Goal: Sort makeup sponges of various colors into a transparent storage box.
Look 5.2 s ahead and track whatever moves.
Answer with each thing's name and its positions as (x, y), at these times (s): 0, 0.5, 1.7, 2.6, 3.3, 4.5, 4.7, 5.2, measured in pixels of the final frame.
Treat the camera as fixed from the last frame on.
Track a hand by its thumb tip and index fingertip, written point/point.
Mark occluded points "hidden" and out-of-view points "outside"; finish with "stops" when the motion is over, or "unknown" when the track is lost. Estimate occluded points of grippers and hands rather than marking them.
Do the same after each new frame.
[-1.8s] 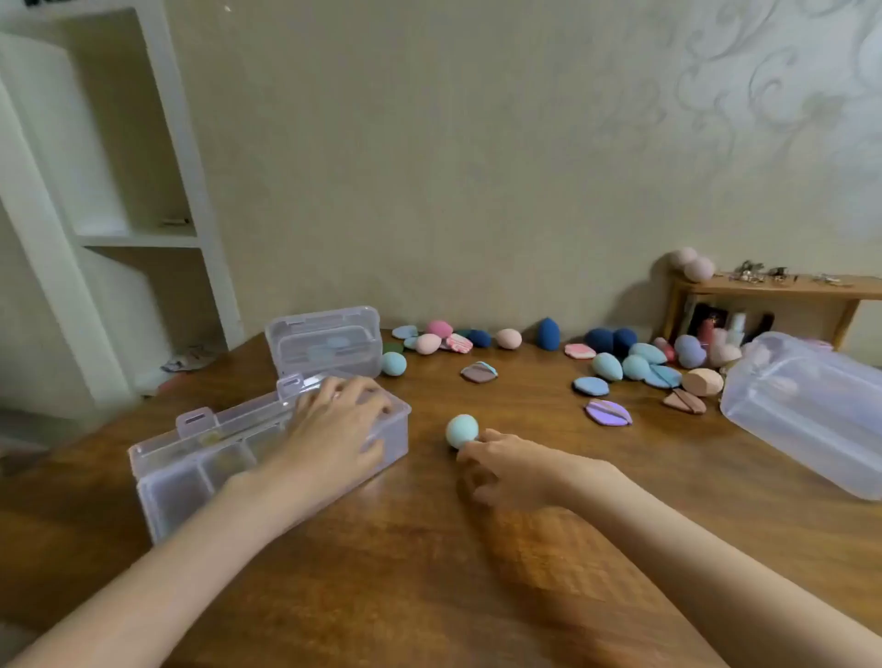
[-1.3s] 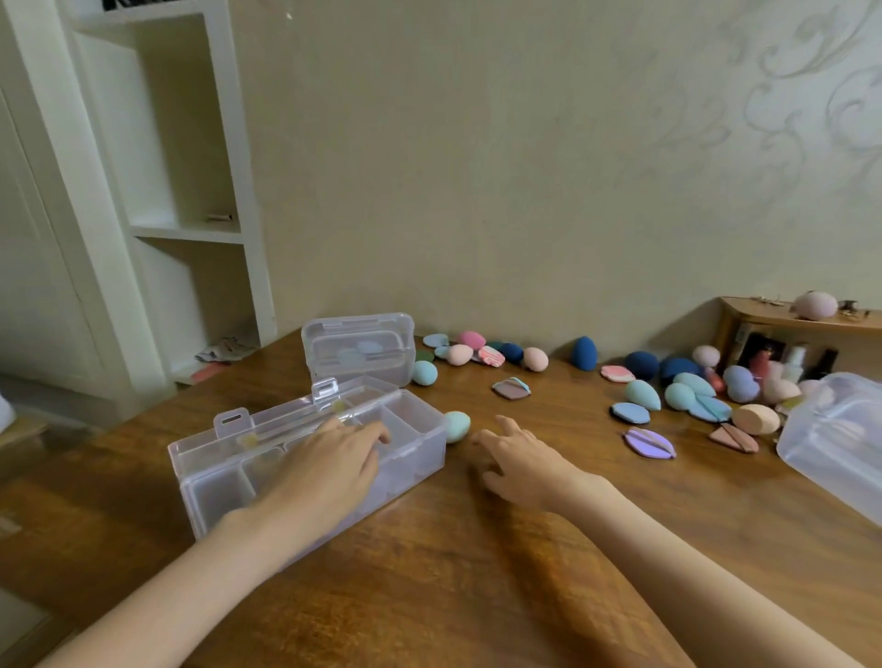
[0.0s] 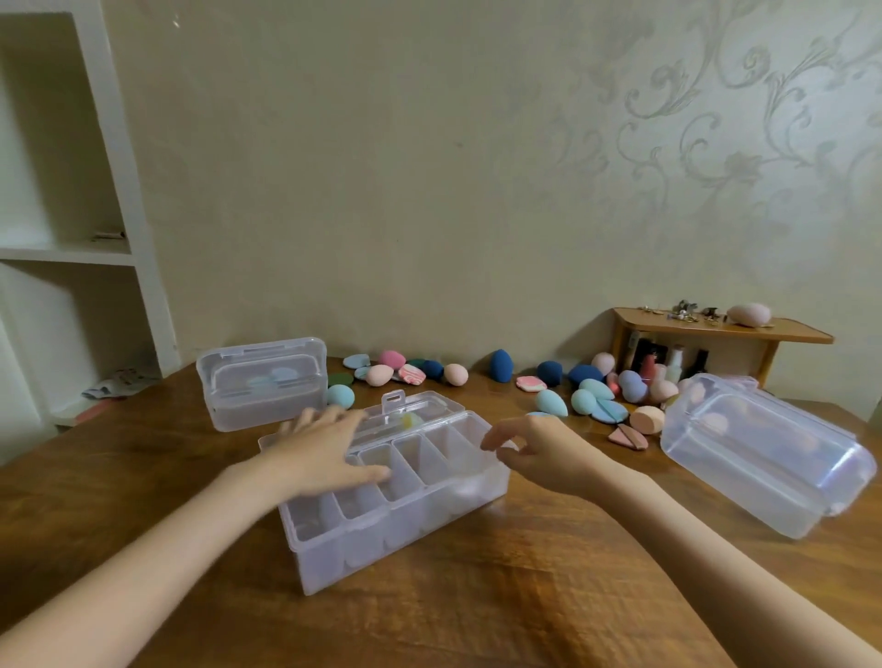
clear divided storage box with yellow handle: (393, 489) (339, 516) (339, 516) (339, 516) (339, 516) (367, 475) stops
small clear lidded box: (263, 383) (263, 383) (181, 371) (300, 357) (295, 362) stops
mustard yellow flat puff: hidden hidden hidden (396, 378) (292, 436) (240, 510) stops
left hand: (396, 458)/(377, 408) (285, 476)/(281, 460) (156, 392)/(145, 373) (295, 373)/(293, 340) (277, 490)/(301, 456) (248, 502)/(247, 490) (246, 498)/(244, 492) (252, 494)/(244, 488)
right hand: (496, 447)/(473, 442) (410, 377)/(396, 387) (254, 398)/(246, 381) (410, 374)/(400, 363) (289, 435)/(296, 413) (406, 377)/(394, 395) (450, 386)/(435, 378) (431, 383)/(433, 391)

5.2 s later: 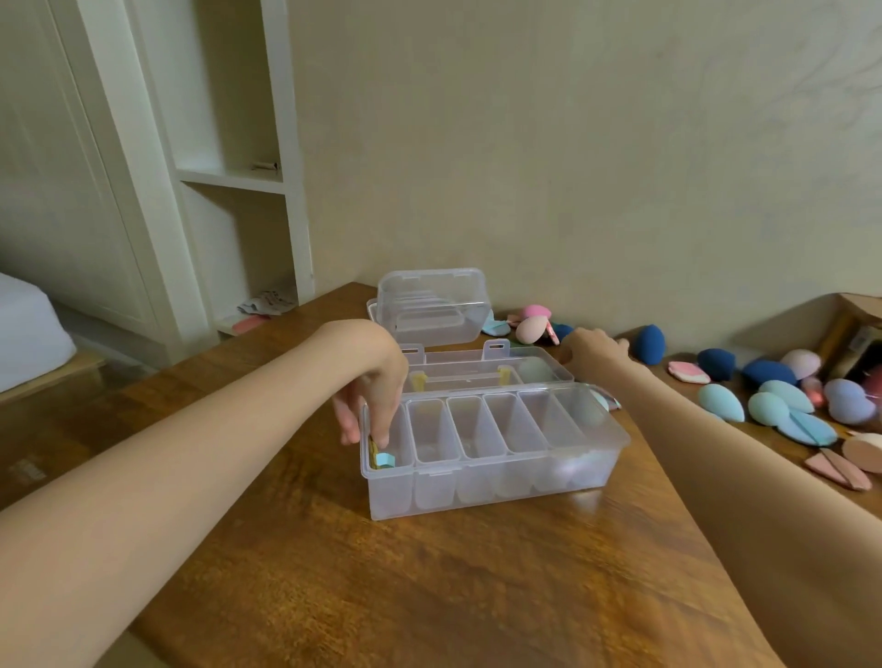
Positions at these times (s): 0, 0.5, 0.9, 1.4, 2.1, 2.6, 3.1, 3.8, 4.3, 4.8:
clear divided storage box with yellow handle: (489, 439) (496, 433) (512, 429) (499, 429) (511, 432) (570, 434) (580, 432) (584, 440) stops
mustard yellow flat puff: (373, 452) (385, 442) (387, 439) (389, 434) (397, 433) (476, 433) (479, 433) hidden hidden (477, 433)
light blue flat puff: hidden (496, 353) (399, 442) (401, 436) (410, 436) hidden hidden hidden hidden (485, 433)
brown puff with teal ribbon: (604, 399) (604, 399) (604, 399) (604, 399) (626, 397) (554, 352) (509, 424) (500, 432) stops
left hand: (384, 437)/(375, 427) (393, 432)/(389, 420) (393, 422)/(399, 426) (401, 422)/(398, 404) (411, 420)/(406, 410) (485, 420)/(482, 413) (480, 416)/(478, 414) (486, 410)/(474, 401) (484, 416)/(480, 393) (484, 397)/(479, 392)
right hand: (571, 353)/(570, 362) (500, 336)/(504, 330) (401, 397)/(403, 389) (487, 362)/(459, 365) (628, 393)/(620, 395) (565, 348)/(539, 343) (501, 405)/(485, 391) (504, 419)/(489, 396) (499, 424)/(486, 393) (501, 422)/(485, 390)

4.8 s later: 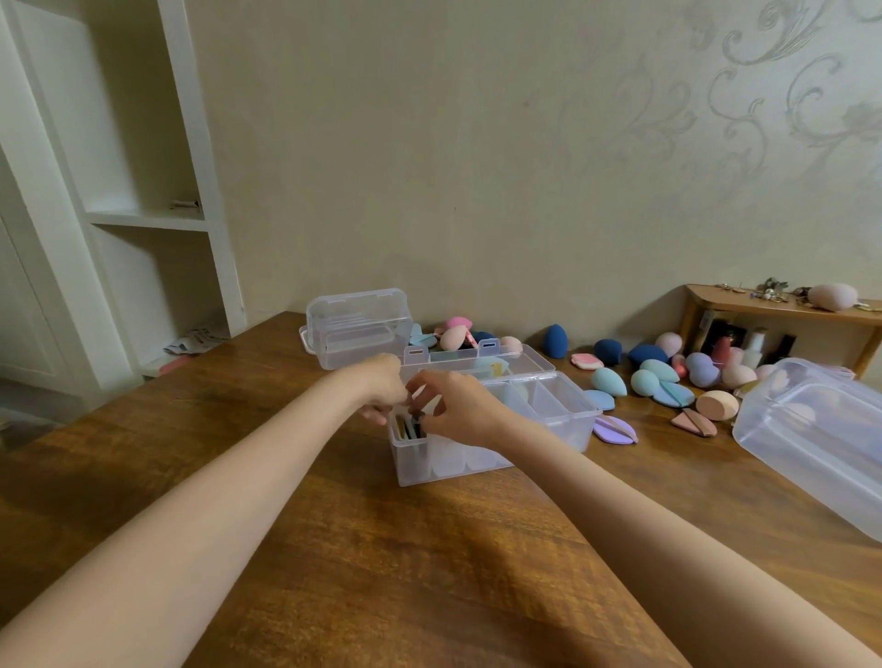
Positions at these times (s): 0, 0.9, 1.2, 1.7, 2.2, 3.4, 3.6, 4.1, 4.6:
purple flat puff: (615, 430) (605, 424) (517, 327) (427, 423) stops
blue puff with dark backing: (598, 399) (598, 399) (598, 399) (598, 399) hidden (456, 370) (447, 396) (437, 425) (437, 425)
left hand: (404, 398)/(401, 396) (450, 411)/(459, 400) (429, 409)/(441, 396) (404, 402)/(424, 405) (456, 387)/(473, 391) (427, 405)/(456, 400) (422, 404)/(441, 411) (414, 356)/(435, 355) (410, 361)/(417, 363)
right hand: (419, 417)/(403, 392) (599, 413)/(608, 408) (515, 333)/(516, 312) (434, 408)/(441, 418) (536, 339)/(529, 347) (461, 359)/(468, 342) (450, 383)/(455, 372) (458, 331)/(454, 340) (412, 325)/(409, 330)

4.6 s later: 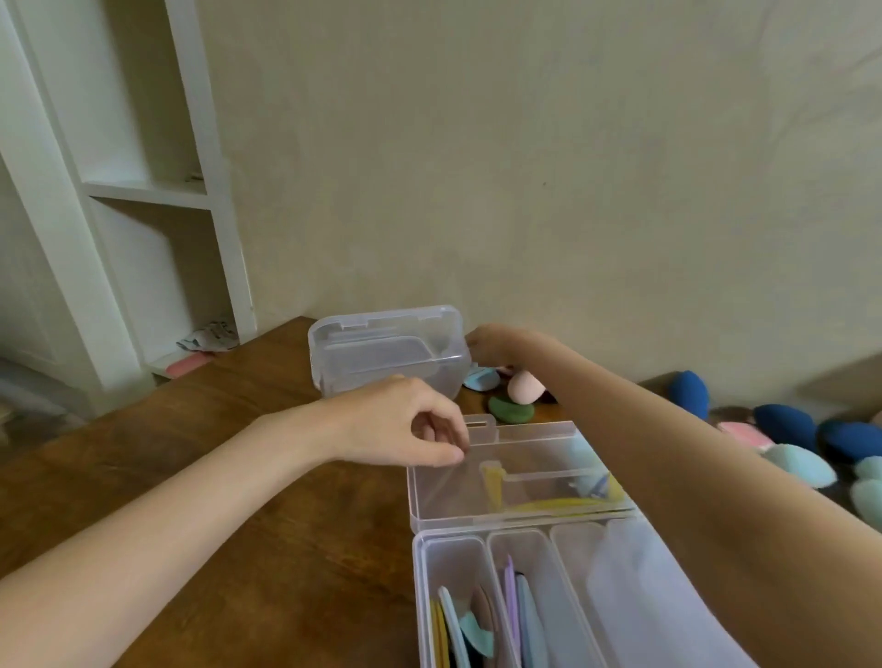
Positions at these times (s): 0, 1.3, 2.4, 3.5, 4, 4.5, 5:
pale green flat puff: hidden (560, 581) (544, 573) (523, 621) stops
pale blue-green flat puff: (481, 379) (481, 379) (481, 379) (481, 379) (475, 391) (570, 453) (562, 631)
left hand: (468, 447)/(478, 446) (551, 581)/(516, 617) (527, 592)/(509, 541) (512, 509)/(526, 509) (483, 486)/(490, 488) (532, 570)/(545, 557) (546, 588)/(571, 571)
right hand: (467, 358)/(460, 362) (555, 589)/(517, 531) (542, 599)/(548, 555) (529, 372)/(519, 380) (477, 379)/(475, 380) (566, 427)/(551, 392) (576, 590)/(545, 559)

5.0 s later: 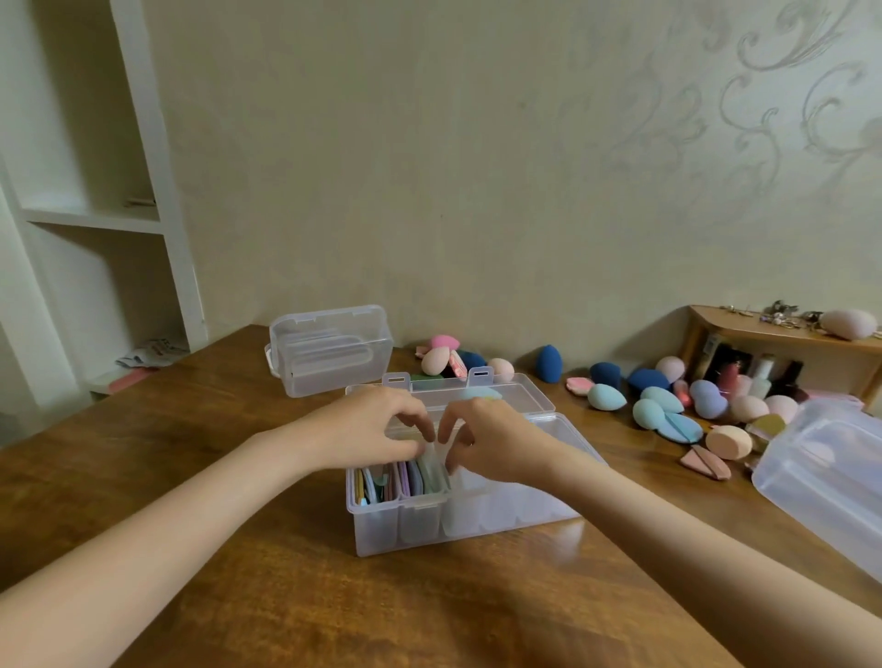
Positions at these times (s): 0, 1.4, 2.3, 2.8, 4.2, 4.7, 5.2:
dark green flat puff: (427, 380) (434, 374) (452, 485) (451, 490) (465, 487) (455, 487) (443, 487)
pink patterned flat puff: (458, 364) (458, 364) (458, 364) (458, 364) (465, 451) (463, 451) (454, 487)
left hand: (429, 445)/(445, 439) (416, 431)/(438, 424) (452, 469)/(453, 458) (427, 450)/(453, 448) (470, 496)/(459, 480) (460, 499)/(448, 455) (449, 452)/(442, 443)
right hand: (449, 451)/(434, 442) (426, 383)/(419, 363) (442, 474)/(440, 470) (470, 347)/(470, 351) (457, 439)/(442, 421) (467, 441)/(452, 421) (449, 445)/(447, 451)

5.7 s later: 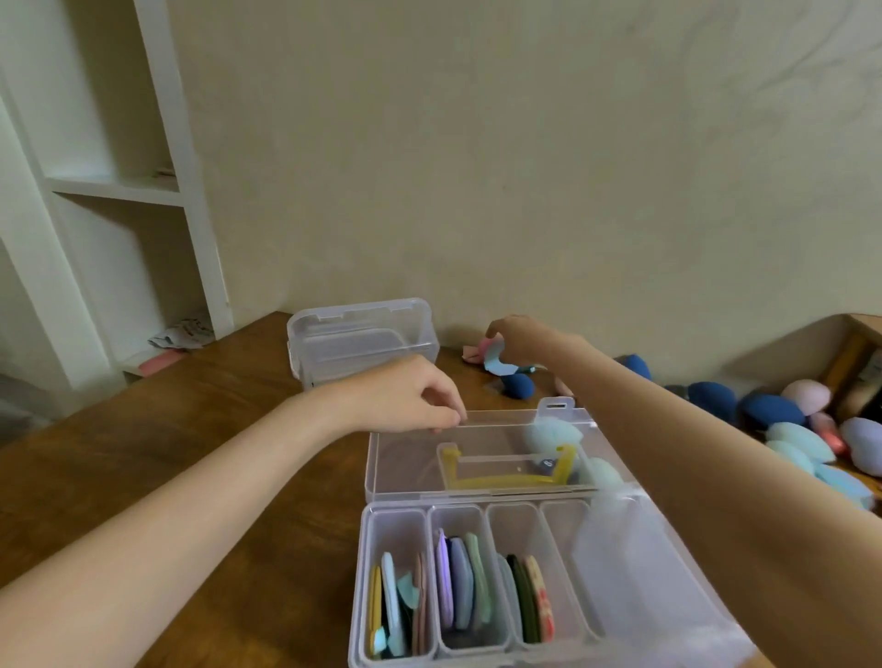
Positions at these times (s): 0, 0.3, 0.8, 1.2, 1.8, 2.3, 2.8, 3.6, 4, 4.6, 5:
sky blue puff with ribbon: (498, 358) (511, 347) (597, 544) (549, 575) stops
small dusty pink puff: (473, 354) (473, 354) (473, 354) (473, 354) (461, 356) (539, 302) (543, 331) (552, 400) (561, 577) (574, 592) (574, 592)
left hand: (464, 412)/(475, 419) (468, 404)/(485, 413) (552, 564)/(566, 495) (539, 518)/(557, 483) (471, 397)/(485, 408) (508, 444)/(528, 453) (468, 507)/(480, 490) (557, 552)/(577, 543) (570, 581)/(577, 570) (544, 473)/(562, 473) (507, 469)/(518, 458)
right hand: (503, 352)/(489, 336) (515, 332)/(509, 326) (562, 498)/(564, 495) (569, 492)/(539, 491) (458, 367)/(464, 362) (541, 291)/(527, 294) (494, 396)/(501, 400) (561, 395)/(552, 390) (545, 551)/(542, 532) (587, 367)/(558, 364) (531, 370)/(514, 359)

